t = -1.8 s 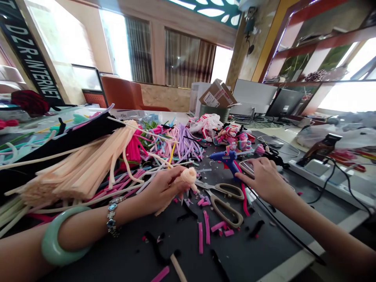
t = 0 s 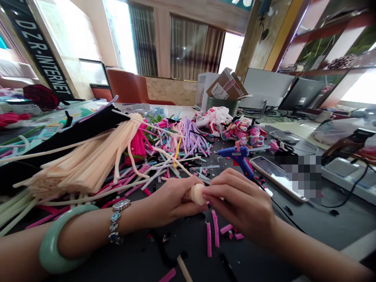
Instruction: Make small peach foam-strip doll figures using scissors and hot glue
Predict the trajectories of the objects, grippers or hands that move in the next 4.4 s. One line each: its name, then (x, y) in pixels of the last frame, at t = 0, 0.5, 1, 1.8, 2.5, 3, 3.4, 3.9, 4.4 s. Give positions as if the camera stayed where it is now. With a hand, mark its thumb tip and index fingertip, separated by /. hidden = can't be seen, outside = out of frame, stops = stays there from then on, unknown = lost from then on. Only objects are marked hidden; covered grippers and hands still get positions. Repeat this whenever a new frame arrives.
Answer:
peach pipe-cleaner doll figure: (197, 194) (198, 196) (198, 199) (198, 210) (198, 211) (198, 213) stops
left hand: (206, 207)/(202, 198) (205, 210)/(202, 202) (206, 213)/(199, 207) (204, 225)/(195, 217) (202, 227)/(196, 218) (202, 229)/(194, 220) stops
right hand: (210, 197)/(203, 196) (213, 203)/(204, 200) (215, 208)/(205, 202) (217, 218)/(205, 210) (217, 221)/(206, 211) (218, 222)/(207, 213) (218, 222)/(206, 214) (218, 221)/(206, 214) (221, 223)/(207, 216)

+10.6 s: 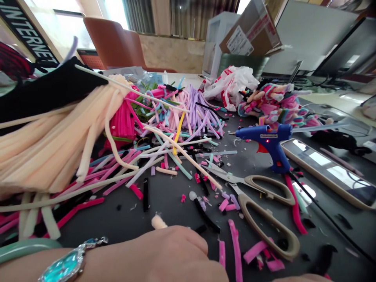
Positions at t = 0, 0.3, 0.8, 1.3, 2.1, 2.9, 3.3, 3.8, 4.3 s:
peach pipe-cleaner doll figure: hidden hidden hidden (214, 263) (196, 205) (198, 215) (169, 172) (164, 201) (192, 201)
scissors with gray-beige handles: (248, 193) (248, 193) (248, 193) (248, 193) (247, 194) (249, 194) (282, 192) outside (288, 174)

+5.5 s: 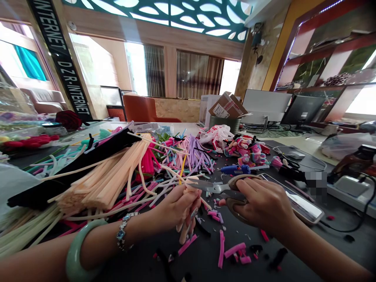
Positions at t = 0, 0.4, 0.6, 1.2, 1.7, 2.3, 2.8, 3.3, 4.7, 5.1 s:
peach pipe-cleaner doll figure: (189, 205) (190, 200) (190, 200) (190, 186) (188, 194) (189, 192) (188, 193) stops
scissors with gray-beige handles: (229, 190) (232, 184) (230, 186) (228, 187) (225, 197) (225, 201) (223, 204) (221, 206) stops
left hand: (201, 190)/(196, 208) (203, 189)/(195, 205) (203, 190)/(196, 203) (190, 183)/(194, 189) (203, 193)/(198, 197) (199, 192)/(192, 199) (198, 194)/(193, 199) (198, 197)/(193, 203) (196, 195)/(188, 202) (196, 195)/(187, 203)
right hand: (227, 195)/(238, 194) (224, 197)/(238, 182) (224, 198)/(237, 182) (222, 201)/(235, 190) (226, 205)/(234, 197) (222, 211)/(233, 207) (219, 215)/(234, 215) (216, 222)/(232, 218) (215, 219)/(233, 216) (223, 218)/(231, 218)

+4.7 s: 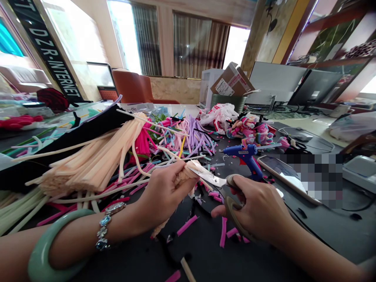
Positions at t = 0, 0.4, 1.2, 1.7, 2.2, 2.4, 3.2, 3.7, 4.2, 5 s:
peach pipe-cleaner doll figure: (184, 176) (186, 176) (187, 179) (188, 179) (186, 179) (186, 179) (186, 178) (187, 179) (192, 182) (188, 168)
scissors with gray-beige handles: (224, 187) (223, 189) (223, 189) (224, 191) (224, 190) (225, 190) (225, 188) (233, 179) (235, 176) (229, 184)
left hand: (196, 176)/(187, 184) (196, 176)/(186, 185) (197, 180)/(189, 187) (198, 181)/(190, 188) (197, 180)/(189, 189) (196, 181)/(187, 187) (192, 180)/(186, 190) (196, 179)/(185, 187) (195, 171)/(203, 177) (188, 162)/(196, 158)
right hand: (217, 201)/(237, 198) (225, 200)/(234, 199) (215, 204)/(231, 195) (215, 205)/(234, 201) (221, 201)/(236, 201) (216, 202)/(237, 200) (217, 198)/(235, 198) (227, 188)/(243, 196) (229, 185)/(244, 191) (217, 202)/(236, 194)

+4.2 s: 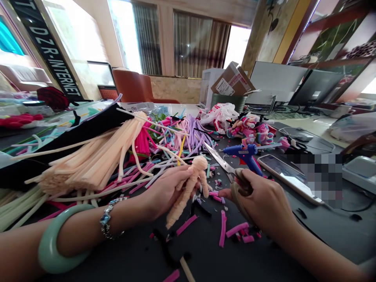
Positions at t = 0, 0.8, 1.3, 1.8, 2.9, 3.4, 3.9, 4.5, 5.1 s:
peach pipe-cleaner doll figure: (192, 182) (188, 167) (186, 174) (182, 171) (184, 173) stops
scissors with gray-beige handles: (235, 175) (229, 183) (226, 185) (230, 177) stops
left hand: (195, 170)/(203, 177) (188, 161)/(196, 158) (188, 164)/(196, 157) (189, 162)/(191, 158) (197, 173)/(192, 163) (198, 176)/(192, 163) (198, 175)/(192, 163) (197, 174)/(191, 151) (197, 176)/(194, 152)
right hand: (229, 185)/(244, 191) (216, 202)/(236, 194) (219, 203)/(240, 200) (228, 185)/(236, 179) (225, 187)/(240, 178) (227, 188)/(240, 184) (226, 188)/(239, 182) (226, 186)/(242, 175) (228, 186)/(244, 178)

